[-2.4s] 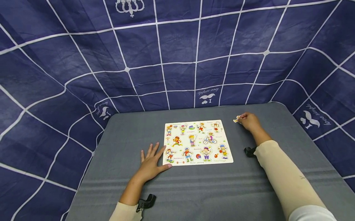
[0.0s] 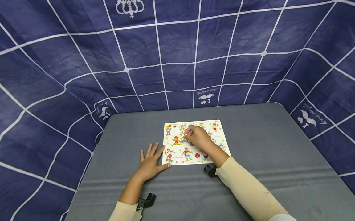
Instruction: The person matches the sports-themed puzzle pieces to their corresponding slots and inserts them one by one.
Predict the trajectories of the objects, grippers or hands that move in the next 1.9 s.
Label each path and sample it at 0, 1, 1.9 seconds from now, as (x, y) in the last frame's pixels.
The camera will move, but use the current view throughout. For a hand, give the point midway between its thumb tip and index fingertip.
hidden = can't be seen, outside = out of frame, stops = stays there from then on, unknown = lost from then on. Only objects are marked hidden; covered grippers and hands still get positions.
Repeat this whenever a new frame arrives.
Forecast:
running child puzzle piece: (185, 134) (176, 141) (176, 140)
right hand: (183, 136) (174, 142) (173, 142)

